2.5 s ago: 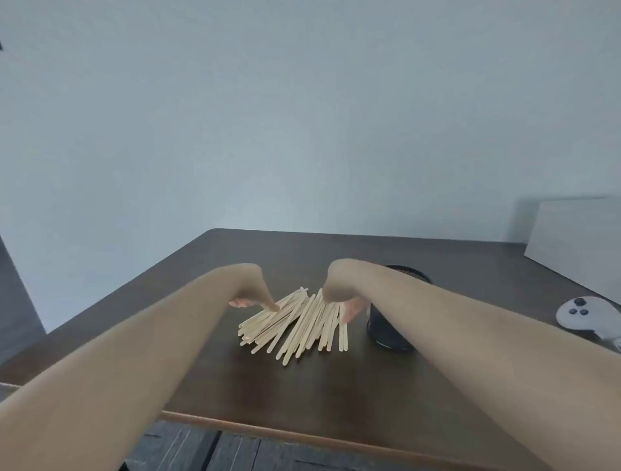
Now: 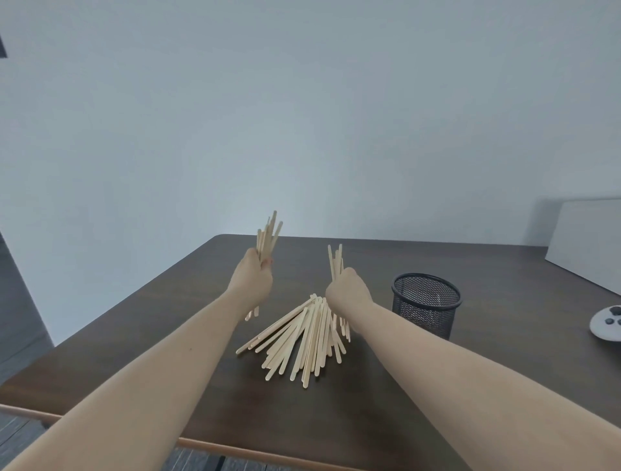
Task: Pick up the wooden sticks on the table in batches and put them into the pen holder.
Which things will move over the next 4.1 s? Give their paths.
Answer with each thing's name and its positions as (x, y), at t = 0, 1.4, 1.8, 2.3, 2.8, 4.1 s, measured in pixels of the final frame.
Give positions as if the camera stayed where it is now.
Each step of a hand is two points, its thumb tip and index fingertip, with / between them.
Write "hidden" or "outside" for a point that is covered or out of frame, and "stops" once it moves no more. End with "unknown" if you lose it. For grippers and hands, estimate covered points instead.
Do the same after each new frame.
bunch of wooden sticks: (262, 262) (273, 241) (401, 213) (411, 274) hidden hidden
bunch of wooden sticks: (340, 290) (370, 242) (455, 238) (444, 283) hidden hidden
bunch of wooden sticks: hidden hidden hidden hidden (291, 329) (270, 329)
left hand: (264, 258)/(265, 263) (283, 205)/(272, 236) (417, 160)/(399, 185) (427, 206)/(419, 230) (349, 197)/(344, 211) (278, 324)/(265, 324)
right hand: (342, 287)/(337, 285) (356, 206)/(368, 241) (431, 199)/(453, 224) (434, 215)/(436, 239) (415, 184)/(414, 192) (329, 316)/(332, 320)

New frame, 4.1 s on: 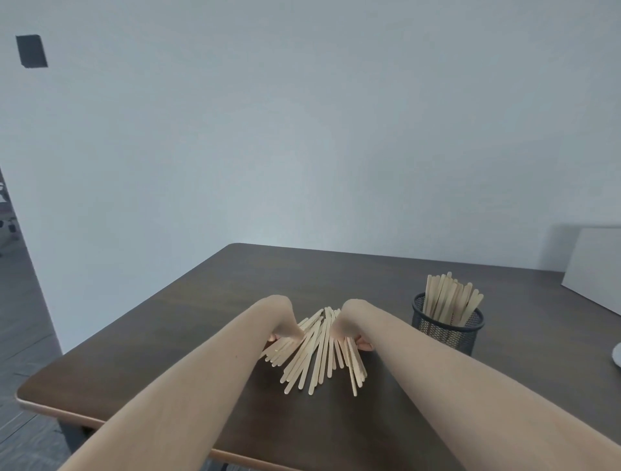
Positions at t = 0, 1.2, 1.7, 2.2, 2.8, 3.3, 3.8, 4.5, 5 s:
bunch of wooden sticks: (289, 341) (294, 316) (296, 318) (283, 309) (303, 283) (299, 283) (420, 232) hidden hidden
bunch of wooden sticks: (349, 352) (347, 316) (361, 331) (364, 318) (370, 290) (374, 287) (474, 241) hidden hidden
left hand: (296, 336)/(282, 336) (283, 325)/(281, 321) (283, 329)/(284, 313) (278, 317)/(272, 311) (313, 271)/(299, 294) (303, 267)/(293, 290) (428, 187)/(413, 209) (442, 207)/(435, 222) (330, 314)/(297, 304)
right hand: (347, 330)/(349, 335) (349, 320)/(350, 312) (358, 325)/(348, 323) (343, 294)/(350, 307) (349, 267)/(365, 296) (359, 263)/(370, 294) (451, 203)/(462, 231) (476, 211)/(464, 222) (363, 254)/(370, 266)

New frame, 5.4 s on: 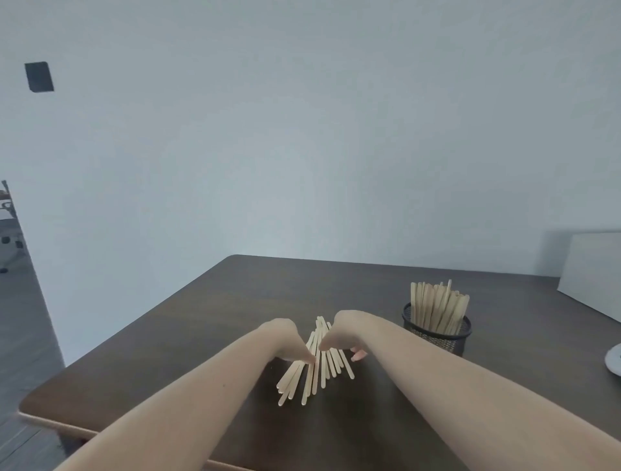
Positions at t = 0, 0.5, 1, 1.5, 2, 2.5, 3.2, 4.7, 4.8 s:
bunch of wooden sticks: (297, 370) (288, 366) (291, 335) (272, 311) (278, 303) (271, 292) (295, 295) hidden hidden
bunch of wooden sticks: (332, 353) (331, 355) (335, 353) (326, 314) (324, 308) (339, 288) (353, 296) hidden hidden
left hand: (315, 354)/(289, 340) (301, 354)/(288, 352) (287, 344)/(288, 331) (271, 321)/(265, 311) (286, 298)/(277, 310) (278, 269)/(274, 298) (299, 275)/(289, 301) (432, 240)/(430, 257) (431, 241)/(434, 256)
right hand: (324, 346)/(335, 332) (323, 348)/(328, 332) (328, 346)/(325, 335) (336, 322)/(334, 318) (319, 304)/(326, 318) (322, 265)/(327, 297) (338, 270)/(353, 302) (439, 233)/(429, 237) (437, 235)/(425, 246)

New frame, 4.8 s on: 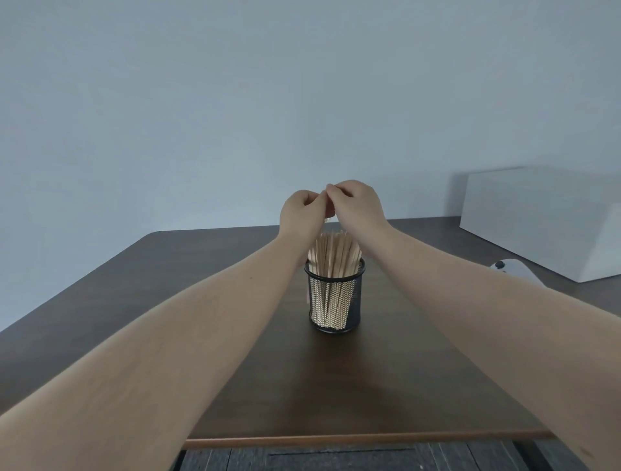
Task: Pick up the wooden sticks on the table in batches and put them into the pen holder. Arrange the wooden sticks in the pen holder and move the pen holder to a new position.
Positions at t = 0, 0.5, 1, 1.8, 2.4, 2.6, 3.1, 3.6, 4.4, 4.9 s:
black mesh pen holder: (335, 296) (335, 296) (335, 296) (335, 296) (335, 296) (333, 295) (334, 274) (332, 275) (318, 272) (320, 264)
left hand: (326, 192)/(329, 206) (263, 204)/(272, 211) (244, 234)/(255, 240) (250, 246)/(256, 247) (249, 247)/(255, 248) (251, 247)/(258, 248) (252, 252)/(259, 253) (252, 252)/(258, 254) (255, 260)/(262, 262) (250, 262)/(257, 264)
right hand: (332, 185)/(324, 197) (332, 213)/(339, 206) (329, 230)/(348, 205) (324, 242)/(319, 230) (343, 273)/(329, 263) (335, 304)/(319, 270) (304, 280)/(342, 259) (344, 289)/(329, 261) (327, 307)/(353, 258) (307, 288)/(331, 258)

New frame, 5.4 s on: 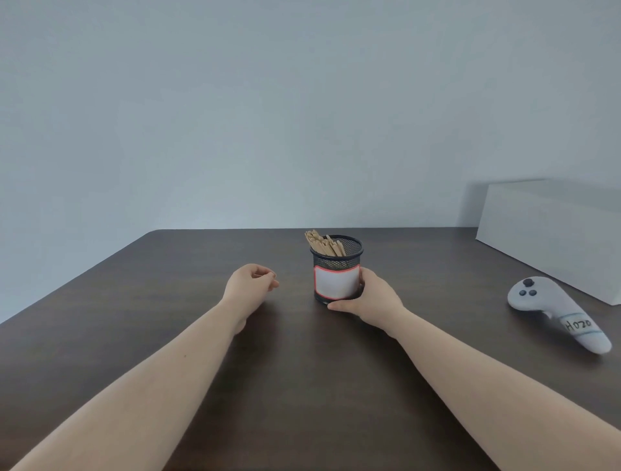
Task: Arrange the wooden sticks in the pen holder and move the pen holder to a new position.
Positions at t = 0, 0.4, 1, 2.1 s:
black mesh pen holder: (337, 271) (329, 263) (327, 235) (323, 221)
left hand: (267, 273)/(274, 275) (277, 263)/(281, 265) (292, 238)/(295, 239) (296, 235)/(299, 235)
right hand: (328, 305)/(349, 269) (321, 292)/(340, 266) (318, 258)/(332, 242) (315, 242)/(325, 229)

